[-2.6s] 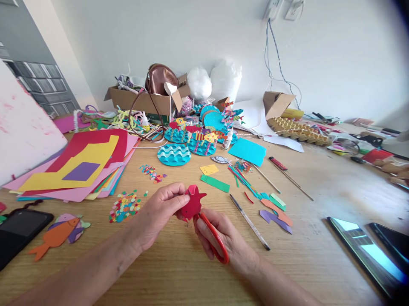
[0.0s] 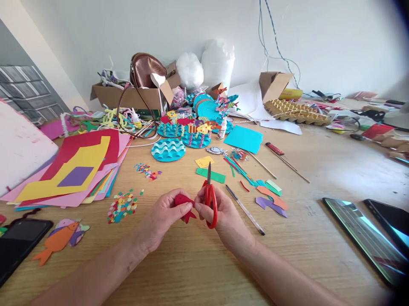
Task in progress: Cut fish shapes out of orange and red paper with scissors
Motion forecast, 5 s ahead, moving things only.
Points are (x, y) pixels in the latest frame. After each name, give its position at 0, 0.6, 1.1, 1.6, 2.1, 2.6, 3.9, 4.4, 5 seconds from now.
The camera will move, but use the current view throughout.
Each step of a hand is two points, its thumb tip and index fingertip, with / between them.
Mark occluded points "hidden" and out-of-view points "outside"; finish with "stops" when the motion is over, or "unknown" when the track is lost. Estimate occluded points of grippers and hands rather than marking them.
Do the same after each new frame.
red-handled scissors: (210, 197) (200, 216) (199, 218) stops
red paper fish: (183, 202) (167, 188) (168, 189) (168, 189) (168, 190) stops
left hand: (194, 203)/(191, 208) (174, 185)/(174, 188) (175, 186)/(174, 190) (177, 186)/(175, 190) (177, 187)/(176, 190) (178, 187)/(176, 191) stops
right hand: (192, 203)/(200, 199) (189, 210)/(201, 223) (188, 213)/(200, 227) (186, 214)/(200, 228) (185, 213)/(199, 228) (185, 212)/(200, 229) (186, 216)/(198, 231) stops

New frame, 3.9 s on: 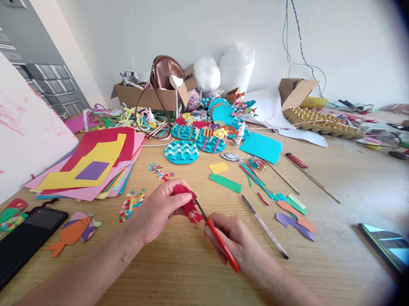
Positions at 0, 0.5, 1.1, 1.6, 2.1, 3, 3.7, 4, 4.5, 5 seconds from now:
red-handled scissors: (214, 232) (214, 232) (214, 232) (214, 232) (214, 234) (220, 237) (219, 238) (221, 239) stops
red paper fish: (183, 196) (183, 197) (183, 197) (184, 198) (184, 205) (196, 208) (197, 209) (197, 210) (194, 212) (190, 216)
left hand: (195, 196)/(193, 201) (194, 196)/(193, 201) (194, 197)/(193, 201) (194, 198)/(194, 202) (191, 193)/(189, 200) (198, 198)/(194, 204) (199, 200)/(194, 206) (199, 201)/(194, 206) (197, 202)/(192, 207) (194, 206)/(188, 209)

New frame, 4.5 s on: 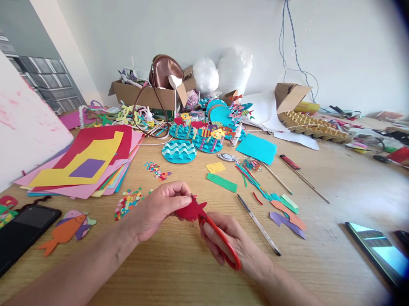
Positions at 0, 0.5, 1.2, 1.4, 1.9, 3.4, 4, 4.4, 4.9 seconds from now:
red-handled scissors: (217, 236) (216, 238) (211, 241) (209, 240) (208, 238) (228, 222) (224, 222) (240, 202) (240, 199)
red paper fish: (191, 209) (187, 213) (178, 219) (171, 221) (144, 172) hidden hidden hidden hidden
red paper offcut strip: hidden hidden hidden (190, 211) (190, 211) (190, 211) (190, 204) (201, 207) (210, 208)
left hand: (194, 199)/(189, 204) (191, 204)/(185, 207) (185, 211)/(179, 211) (179, 212)/(172, 213) (150, 164)/(147, 166) (166, 209)/(173, 207) (183, 197)/(183, 201) (192, 208)/(192, 209) (203, 215)/(202, 213)
right hand: (199, 219)/(211, 241) (200, 224)/(213, 246) (199, 234)/(214, 251) (197, 236)/(215, 250) (201, 231)/(210, 248) (218, 228)/(229, 233) (218, 223)/(225, 228) (221, 213)/(225, 203) (223, 209)/(228, 200)

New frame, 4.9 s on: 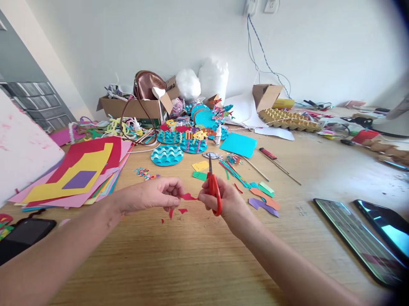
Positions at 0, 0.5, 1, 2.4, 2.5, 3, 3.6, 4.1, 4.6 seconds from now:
red-handled scissors: (213, 187) (211, 190) (207, 191) (199, 219) (199, 219) (200, 221) (200, 222) (199, 222) (205, 204)
red paper offcut strip: (187, 197) (185, 194) (188, 204) (176, 191) (176, 192) (179, 195) stops
left hand: (182, 204)/(182, 203) (188, 194)/(187, 199) (190, 202)/(188, 205) (178, 191)/(179, 197) (179, 192)/(179, 198) (181, 195)/(180, 201) stops
right hand: (199, 197)/(204, 189) (195, 195)/(201, 190) (190, 199)/(199, 195) (189, 212)/(199, 224) (189, 212)/(199, 225) (189, 214)/(199, 226) (189, 214)/(200, 227) (189, 215)/(202, 227) (192, 205)/(203, 210)

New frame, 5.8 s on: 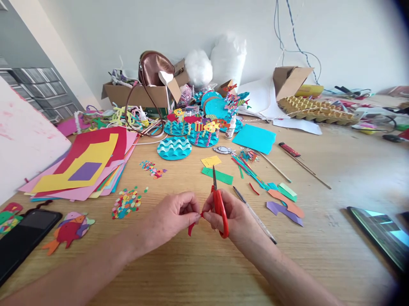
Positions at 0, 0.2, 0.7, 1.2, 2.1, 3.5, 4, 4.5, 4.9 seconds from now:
red-handled scissors: (219, 204) (222, 202) (217, 207) (216, 208) (216, 210) (229, 195) (225, 199) (222, 213) (217, 227)
red paper offcut strip: (195, 221) (197, 219) (195, 227) (195, 227) (196, 230) (206, 200) (205, 207) (195, 195) (180, 196)
left hand: (198, 217)/(197, 220) (196, 206)/(196, 208) (183, 198)/(183, 201) (182, 195)/(184, 199) (162, 173)/(162, 176) (206, 203)/(201, 209) (206, 208)/(204, 212) (196, 195)/(194, 201) (183, 193)/(179, 200)
right hand: (200, 215)/(211, 209) (203, 211)/(212, 206) (203, 219)/(209, 212) (205, 221)/(208, 213) (206, 222)/(209, 216) (209, 202)/(217, 198) (205, 205)/(215, 200) (208, 205)/(217, 217) (204, 221)/(221, 234)

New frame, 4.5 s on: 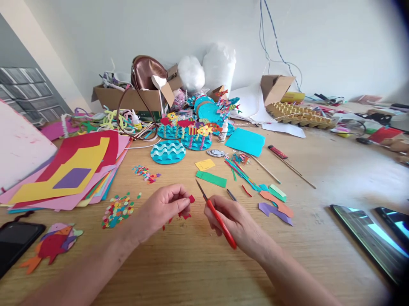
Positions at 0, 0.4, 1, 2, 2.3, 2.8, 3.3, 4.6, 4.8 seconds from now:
red-handled scissors: (217, 217) (212, 232) (212, 238) (211, 240) stops
red paper offcut strip: (190, 200) (175, 201) (178, 210) (178, 210) (177, 209) (178, 212) stops
left hand: (191, 200)/(189, 206) (178, 199)/(174, 206) (181, 207)/(175, 216) (176, 206)/(172, 213) (176, 209)/(165, 215) (175, 211)/(166, 217) (176, 211)/(168, 219) (171, 216)/(165, 222) (175, 215)/(173, 220)
right hand: (203, 209)/(212, 221) (199, 227)/(216, 238) (198, 232)/(215, 244) (198, 232)/(216, 246) (199, 234)/(217, 247) stops

